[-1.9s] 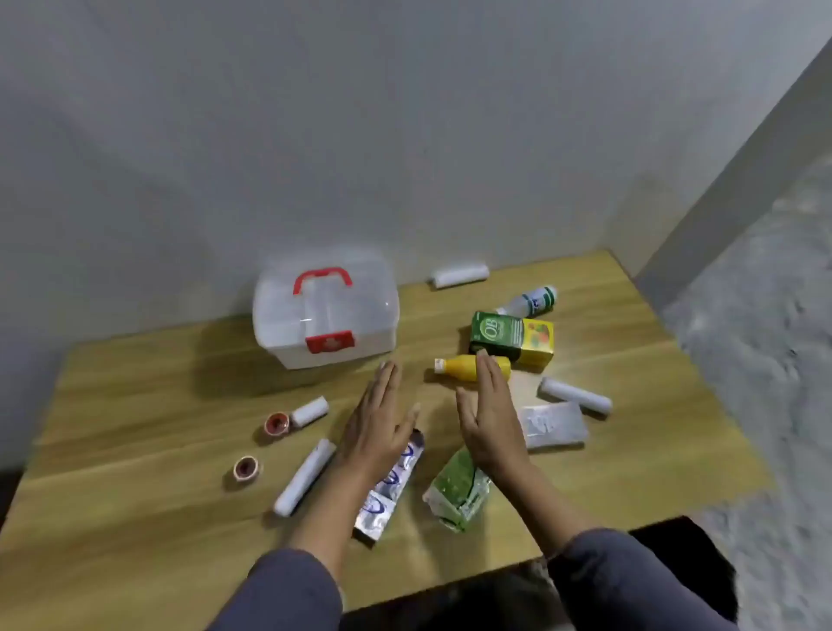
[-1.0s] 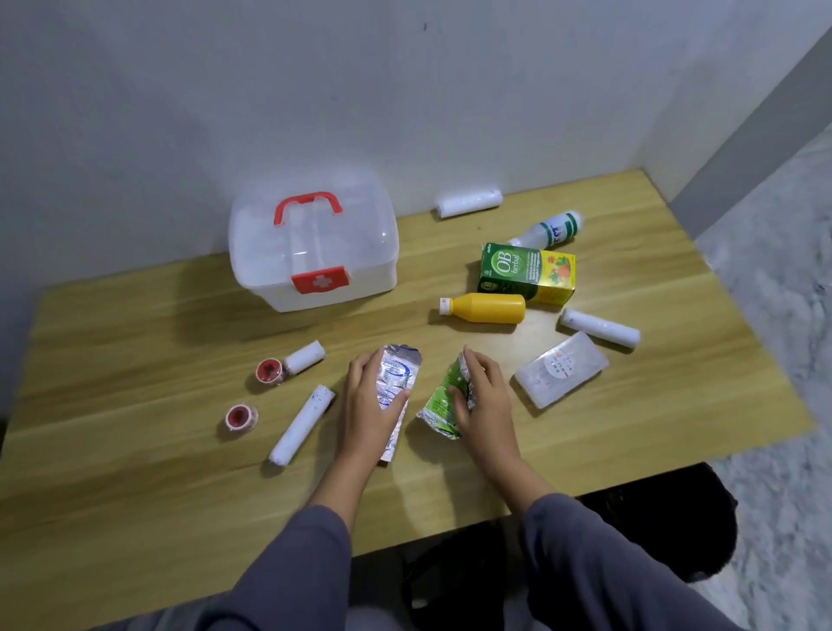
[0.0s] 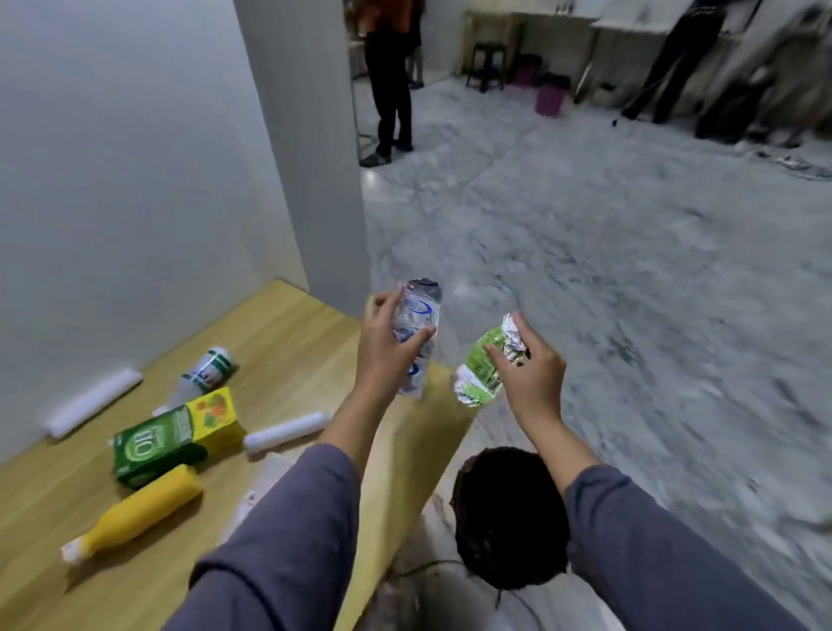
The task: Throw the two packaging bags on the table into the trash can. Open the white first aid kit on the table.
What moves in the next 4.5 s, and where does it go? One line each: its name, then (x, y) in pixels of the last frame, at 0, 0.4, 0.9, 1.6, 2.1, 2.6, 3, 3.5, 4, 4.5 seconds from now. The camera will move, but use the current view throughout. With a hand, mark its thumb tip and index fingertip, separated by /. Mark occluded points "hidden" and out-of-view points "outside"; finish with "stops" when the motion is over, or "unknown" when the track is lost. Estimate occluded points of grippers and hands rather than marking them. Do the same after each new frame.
silver and blue packaging bag: (417, 328) (557, 362) (517, 478) (501, 523) (501, 523) hidden hidden hidden hidden hidden
green packaging bag: (487, 363) (580, 427) (545, 528) (515, 534) (515, 534) hidden hidden hidden hidden hidden
left hand: (425, 332)/(397, 290) (577, 373)/(555, 333) (545, 475)/(529, 445) (555, 471)/(543, 438) (604, 417)/(590, 355) (313, 405)/(272, 327) outside outside outside outside
right hand: (479, 348)/(505, 315) (596, 421)/(623, 399) (569, 509)/(578, 488) (578, 488)/(585, 473) (635, 435)/(657, 399) (385, 390)/(394, 328) outside outside outside outside

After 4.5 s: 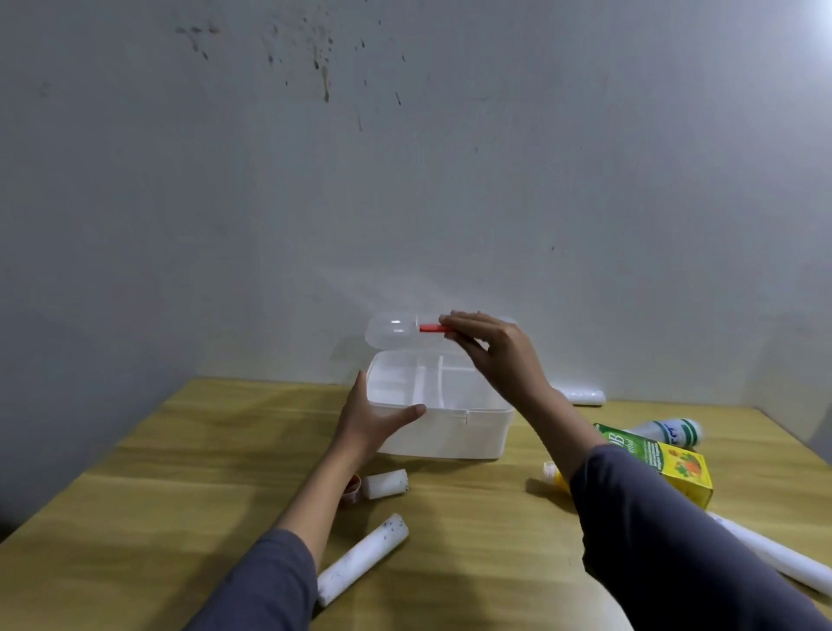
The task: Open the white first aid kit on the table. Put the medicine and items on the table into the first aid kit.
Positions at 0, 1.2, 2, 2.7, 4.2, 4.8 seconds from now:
white first aid kit with red latch: (439, 390) (448, 406) (451, 413) (440, 406) stops
green and yellow medicine box: (660, 464) (660, 464) (608, 433) (488, 383) (471, 396) (460, 407)
left hand: (427, 408)/(386, 366) (431, 423)/(385, 375) (436, 423)/(388, 377) (424, 418)/(380, 373) stops
right hand: (448, 338)/(442, 318) (514, 342)/(519, 310) (582, 425)/(594, 397) (456, 381)/(462, 353) (463, 412)/(460, 367) (450, 410)/(443, 394)

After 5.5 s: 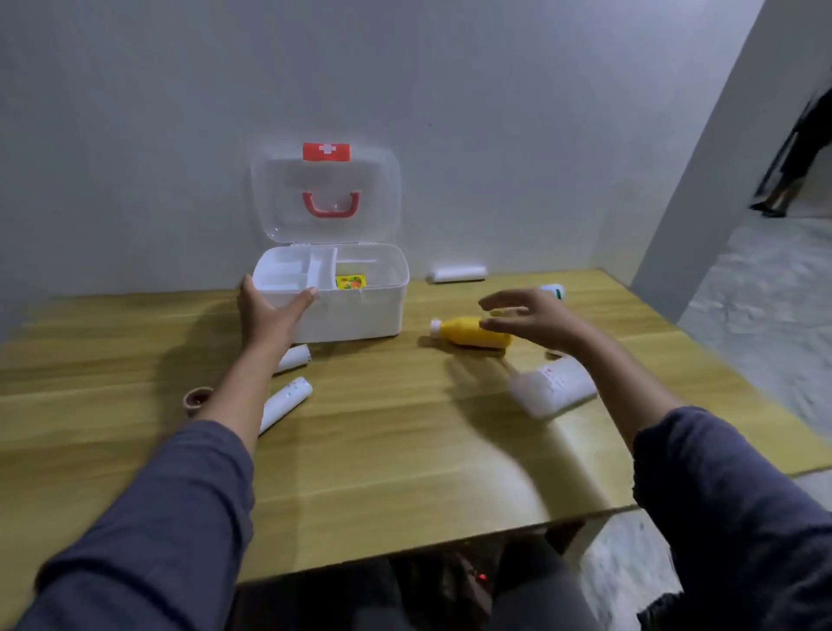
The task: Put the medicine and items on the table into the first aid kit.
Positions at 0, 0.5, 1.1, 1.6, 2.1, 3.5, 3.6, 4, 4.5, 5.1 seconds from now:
flat white gauze packet: (554, 388) (523, 387) (384, 247) (343, 265) stops
yellow bottle with white cap: (472, 333) (472, 333) (472, 333) (472, 333) (472, 333) (391, 227) (371, 248) (356, 275) stops
white bottle with green label: (549, 293) (549, 293) (549, 293) (549, 293) (549, 293) (549, 293) (549, 293) (549, 293) (549, 293) (478, 280)
left hand: (315, 287)/(250, 271) (313, 286)/(250, 270) (320, 288)/(277, 257) (319, 289)/(278, 253) (319, 288)/(275, 253) (321, 289)/(274, 259) (323, 286)/(275, 256) (323, 288)/(263, 259) stops
right hand: (476, 323)/(474, 306) (491, 401)/(492, 351) (362, 273)/(371, 232) (335, 292)/(335, 260) (353, 279)/(343, 267) (383, 203)/(392, 197) (354, 224)/(366, 221) (339, 264)/(347, 250) (489, 298)/(490, 285) (462, 281)/(468, 267)

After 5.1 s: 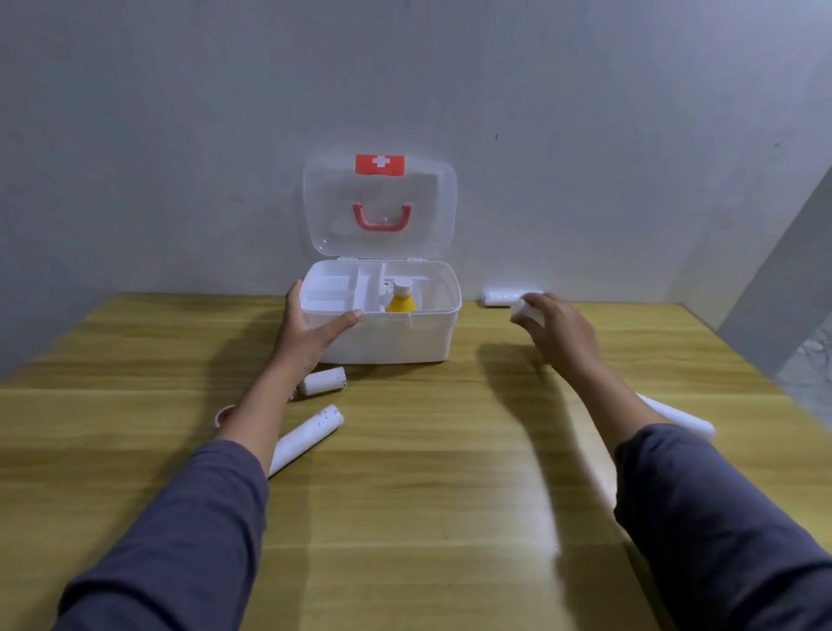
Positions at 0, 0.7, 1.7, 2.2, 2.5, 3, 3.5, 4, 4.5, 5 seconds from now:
white bottle with green label: (536, 314) (428, 287) (438, 294) (438, 294) (438, 294) (438, 294) (438, 294) (438, 294) (438, 294) hidden
long white bandage roll: (676, 416) (676, 416) (652, 410) (505, 335) (501, 300) (488, 320) (498, 246) (440, 250) (433, 269) (431, 274)
medium white bandage roll: (510, 297) (510, 297) (510, 297) (510, 297) (515, 295) (489, 314) (507, 234) (452, 250) (448, 269) (447, 273)
right hand: (517, 313)/(525, 297) (417, 272)/(431, 263) (628, 386)/(634, 377) (494, 333)/(497, 316) (492, 307)/(498, 290) (480, 322)/(490, 307) (482, 238)/(493, 226) (423, 255)/(436, 247) (431, 267)/(439, 248) (436, 271)/(431, 273)

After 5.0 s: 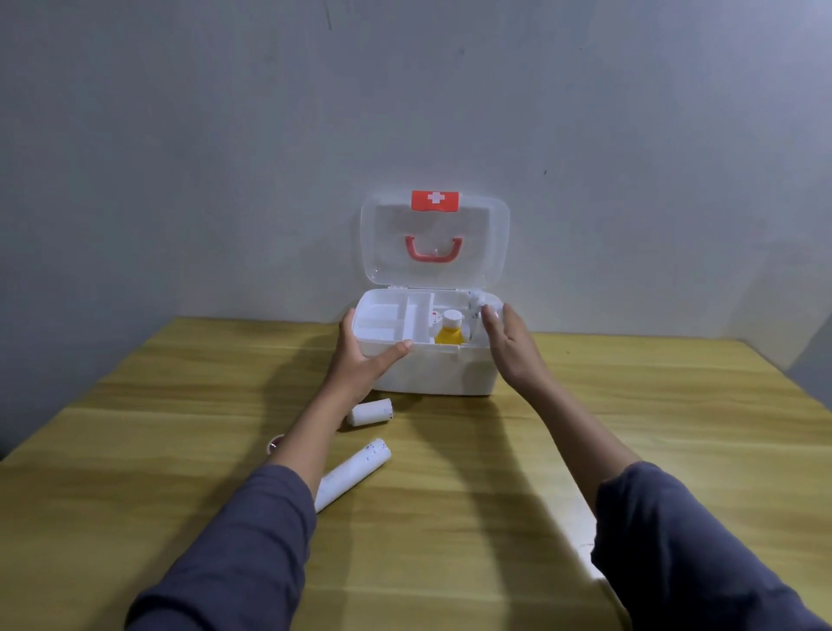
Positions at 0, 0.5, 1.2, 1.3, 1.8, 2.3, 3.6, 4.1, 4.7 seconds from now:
long speckled white bandage roll: (351, 472) (351, 472) (411, 416) (415, 415) (401, 324) (401, 324) (422, 313) stops
short white bandage roll: (370, 412) (370, 412) (410, 401) (416, 400) (396, 313) hidden hidden (393, 329) (393, 329)
red and white tape roll: hidden hidden (336, 424) (336, 424) (336, 424) (336, 424) (336, 424) (336, 424) (353, 402)
red and white tape roll: (277, 446) (277, 446) (277, 446) (277, 446) (277, 446) (277, 446) (277, 446) (304, 428) (330, 409)
left hand: (410, 343)/(360, 305) (399, 411)/(345, 349) (417, 419)/(406, 385) (420, 420)/(413, 384) (407, 329)/(391, 293) (396, 323)/(384, 339) (415, 316)/(414, 328) (334, 374)/(324, 349) (355, 406)/(354, 391)
right hand: (485, 305)/(478, 305) (484, 306)/(488, 314) (484, 310)/(488, 318) stops

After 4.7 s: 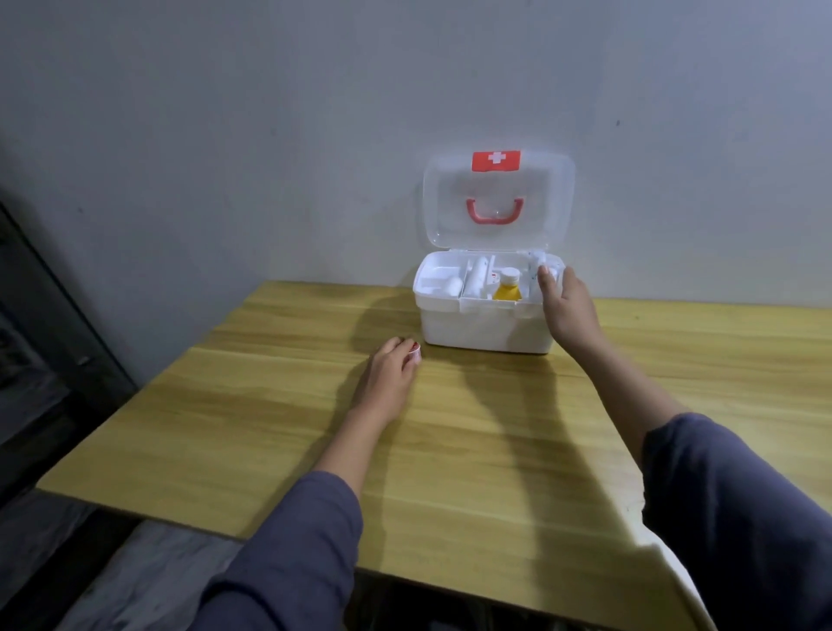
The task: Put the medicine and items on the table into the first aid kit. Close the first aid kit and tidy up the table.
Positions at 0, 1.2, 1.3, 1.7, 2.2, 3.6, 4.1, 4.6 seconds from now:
red and white tape roll: (413, 353) (461, 261) (458, 262) stops
red and white tape roll: (394, 360) hidden hidden (440, 264) (434, 269) stops
left hand: (416, 358)/(415, 346) (465, 261)/(456, 258) (462, 259)/(453, 257) (449, 264)/(445, 266) (436, 270)/(441, 272) (469, 308)/(441, 261) (473, 307)/(439, 275) (469, 310)/(437, 278)
right hand: (543, 267)/(545, 282) (544, 268)/(539, 268) (544, 267)/(541, 268) (544, 267)/(542, 265) (545, 267)/(542, 265) (497, 166)/(500, 149) (495, 254)/(494, 239) (500, 324)/(491, 299)

